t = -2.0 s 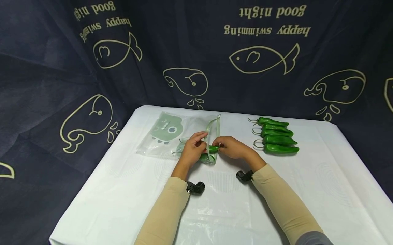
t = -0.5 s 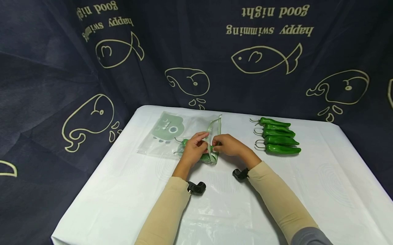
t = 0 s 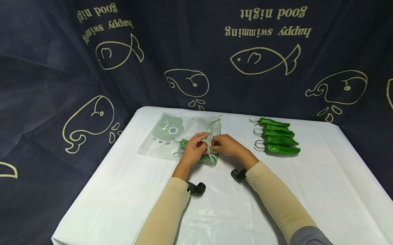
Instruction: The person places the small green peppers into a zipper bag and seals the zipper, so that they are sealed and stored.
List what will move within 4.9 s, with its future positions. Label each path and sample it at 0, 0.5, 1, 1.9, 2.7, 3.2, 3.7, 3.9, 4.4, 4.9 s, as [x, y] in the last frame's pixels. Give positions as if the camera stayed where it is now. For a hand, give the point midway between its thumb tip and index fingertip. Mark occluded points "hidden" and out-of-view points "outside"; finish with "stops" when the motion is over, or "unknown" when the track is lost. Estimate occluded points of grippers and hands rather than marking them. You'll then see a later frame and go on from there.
green pepper: [281, 150] [281, 150] [281, 150] [277, 149] [277, 149] [275, 148] [268, 147] [264, 147] [251, 144] [236, 142]
right hand: [212, 149] [221, 147] [244, 147] [279, 150] [279, 151] [278, 150] [268, 148] [265, 148] [251, 147] [236, 144]

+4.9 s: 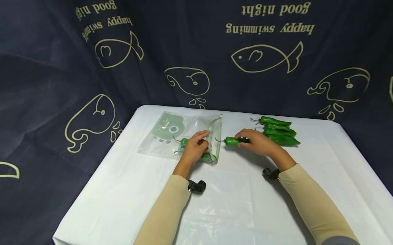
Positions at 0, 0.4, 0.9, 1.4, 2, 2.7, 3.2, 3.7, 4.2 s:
green pepper: [237, 142] [228, 141] [223, 141] [217, 140] [215, 141] stops
right hand: [237, 142] [228, 142] [223, 142] [219, 142] [217, 142] [221, 141] stops

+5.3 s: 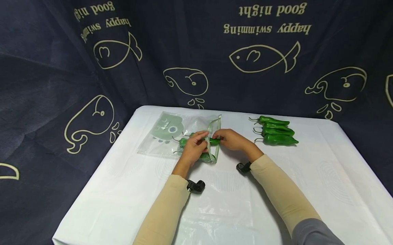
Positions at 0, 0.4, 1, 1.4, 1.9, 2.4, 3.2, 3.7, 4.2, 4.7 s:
green pepper: [210, 141] [208, 141] [191, 135] [190, 134] stops
right hand: [217, 140] [215, 140] [214, 140] [214, 140] [212, 141] [217, 140] [254, 137] [275, 139] [281, 144] [280, 145]

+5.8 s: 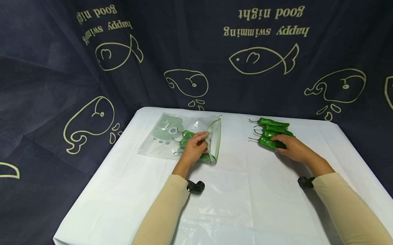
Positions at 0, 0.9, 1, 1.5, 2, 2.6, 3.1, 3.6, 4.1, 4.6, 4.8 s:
green pepper: [271, 144] [259, 141] [257, 140] [250, 139] [245, 138] [233, 136] [225, 135] [219, 135] [215, 136] stops
right hand: [275, 146] [261, 141] [260, 141] [252, 140] [246, 139] [234, 138] [227, 137] [221, 137] [220, 138] stops

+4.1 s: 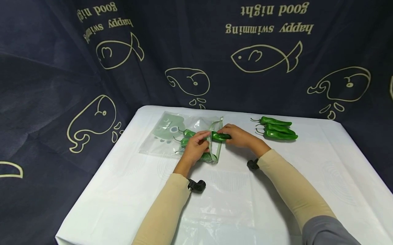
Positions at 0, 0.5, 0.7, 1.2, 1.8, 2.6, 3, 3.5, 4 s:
green pepper: [217, 136] [215, 136] [214, 136] [212, 135] [212, 135] [210, 134] [206, 132] [200, 130] [197, 129]

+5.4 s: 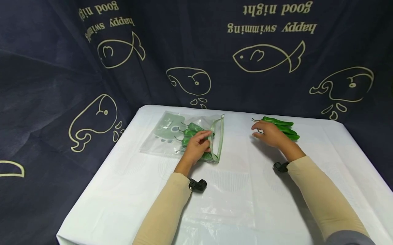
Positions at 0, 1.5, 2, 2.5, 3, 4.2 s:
green pepper: [290, 137] [277, 136] [275, 137] [271, 137] [266, 138] [248, 139]
right hand: [254, 132] [279, 138] [278, 138] [274, 138] [270, 138] [251, 140]

